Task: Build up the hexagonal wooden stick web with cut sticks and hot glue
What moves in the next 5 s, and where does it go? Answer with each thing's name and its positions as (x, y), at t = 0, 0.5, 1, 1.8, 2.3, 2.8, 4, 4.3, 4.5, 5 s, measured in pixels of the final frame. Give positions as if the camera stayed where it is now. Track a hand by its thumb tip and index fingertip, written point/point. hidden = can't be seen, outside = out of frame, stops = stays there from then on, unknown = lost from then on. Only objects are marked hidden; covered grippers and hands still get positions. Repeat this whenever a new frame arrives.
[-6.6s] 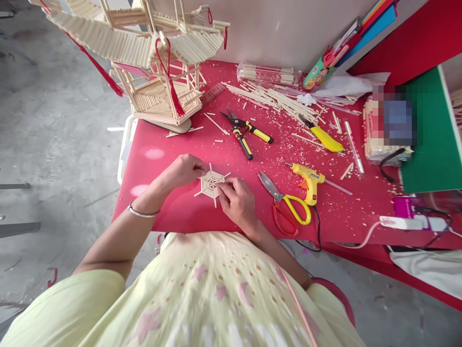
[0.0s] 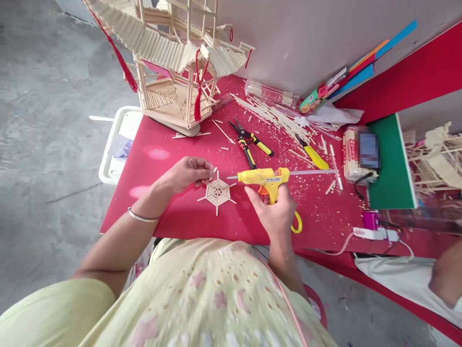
yellow hot glue gun: (267, 180) (246, 179) (247, 179) (249, 179) (249, 180) (252, 179) (267, 177) (291, 184) stops
left hand: (217, 175)/(214, 173) (214, 169)/(209, 171) (215, 169)/(209, 172) (215, 171)/(211, 172) (215, 172)/(211, 173) (215, 173)/(211, 174) (215, 177)/(213, 178) (211, 179)/(212, 179) (208, 177)/(212, 178) (207, 178)/(212, 181)
right hand: (249, 191)/(266, 192) (242, 186)/(250, 185) (243, 186)/(251, 186) (247, 187)/(253, 184) (247, 188)/(253, 185) (250, 187)/(255, 187) (261, 185)/(270, 184) (291, 187)/(301, 189) (256, 198)/(256, 187) (224, 205)/(218, 194)

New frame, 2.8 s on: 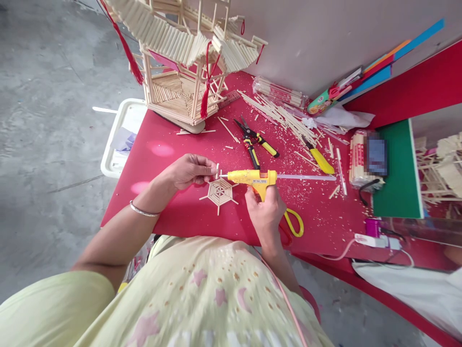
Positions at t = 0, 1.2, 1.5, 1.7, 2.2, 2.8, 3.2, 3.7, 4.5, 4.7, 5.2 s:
yellow hot glue gun: (256, 180) (271, 178) (295, 187) stops
short cut wooden stick: (217, 171) (218, 175) (215, 178) stops
left hand: (219, 173)/(214, 173) (219, 177)/(216, 177) (215, 179)/(215, 179) (212, 176)/(215, 177) (210, 177)/(215, 180) stops
right hand: (253, 188)/(259, 188) (265, 187)/(274, 186) (295, 190)/(305, 192) (260, 200)/(260, 189) (226, 205)/(221, 194) stops

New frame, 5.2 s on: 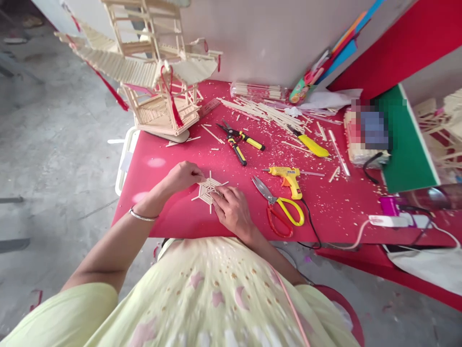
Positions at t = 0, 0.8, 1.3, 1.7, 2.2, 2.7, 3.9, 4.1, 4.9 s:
thin wooden stick: (212, 134) (212, 134) (203, 128) (205, 162) (188, 182) (191, 180) (202, 174) (204, 173) (207, 178)
left hand: (203, 178)/(201, 180) (196, 166)/(196, 169) (185, 156)/(179, 171) (199, 172)/(204, 166) (178, 191)/(183, 189) (187, 189)/(189, 188) (194, 176)/(198, 178) (196, 175)/(198, 177) (199, 177)/(201, 180)
right hand: (216, 202)/(209, 192) (222, 191)/(219, 186) (209, 137)/(210, 135) (203, 168)/(204, 169) (220, 207)/(222, 205) (269, 202)/(270, 196) (221, 204)/(218, 194) stops

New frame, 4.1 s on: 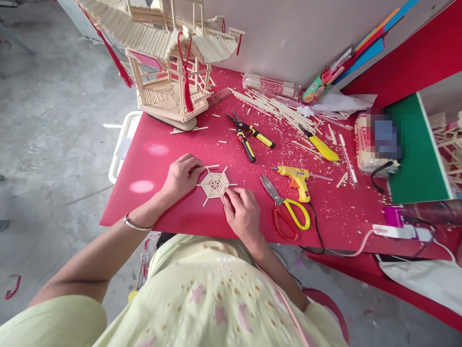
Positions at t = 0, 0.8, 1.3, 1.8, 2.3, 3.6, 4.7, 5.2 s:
black and yellow snips: (245, 131) (245, 131) (245, 131) (245, 131) (245, 131) (245, 131) (238, 162) (228, 161)
thin wooden stick: (209, 167) (213, 171) (213, 171) (213, 171) (212, 171) (207, 168) (198, 134) (193, 136)
left hand: (202, 167)/(204, 169) (205, 170)/(207, 174) (206, 170)/(207, 174) (206, 170)/(208, 174) (205, 170)/(207, 174) (198, 169)/(200, 172) (201, 144)/(196, 147) (198, 146)/(194, 147)
right hand: (226, 200)/(224, 189) (227, 199)/(224, 188) (228, 199)/(224, 189) (227, 199)/(223, 189) (227, 200)/(223, 189) (226, 201)/(223, 190) (251, 187)/(245, 169) (241, 183)/(241, 155)

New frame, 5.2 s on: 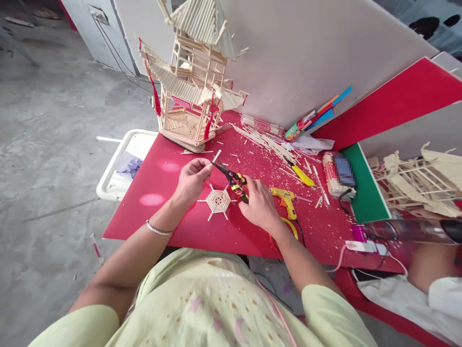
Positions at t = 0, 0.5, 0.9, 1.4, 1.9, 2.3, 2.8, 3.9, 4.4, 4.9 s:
red and yellow scissors: (280, 228) (280, 228) (280, 228) (280, 228) (280, 228) (280, 228) (280, 228) (269, 206) (240, 196) (244, 199)
black and yellow snips: (235, 180) (230, 181) (235, 183) (240, 187) (243, 191) (245, 195) (251, 161) stops
thin wooden stick: (215, 159) (220, 162) (226, 165) (229, 168) (222, 175) (228, 167) (219, 163) (228, 173) (229, 177) (237, 177)
left hand: (217, 166)/(210, 167) (220, 169)/(214, 167) (224, 174)/(221, 178) (227, 177)/(221, 185) (224, 174)/(223, 178) (233, 176)/(232, 153) (225, 166)/(221, 164) (232, 176)/(228, 174) (234, 180)/(230, 182) (241, 181)/(236, 184)
right hand: (243, 200)/(244, 176) (238, 199)/(239, 175) (244, 199)/(242, 179) (247, 201)/(244, 182) (251, 220)/(237, 209) (260, 226)/(234, 216) (245, 169)/(256, 164) (256, 216)/(266, 196) (231, 204)/(239, 186) (238, 203)/(240, 190)

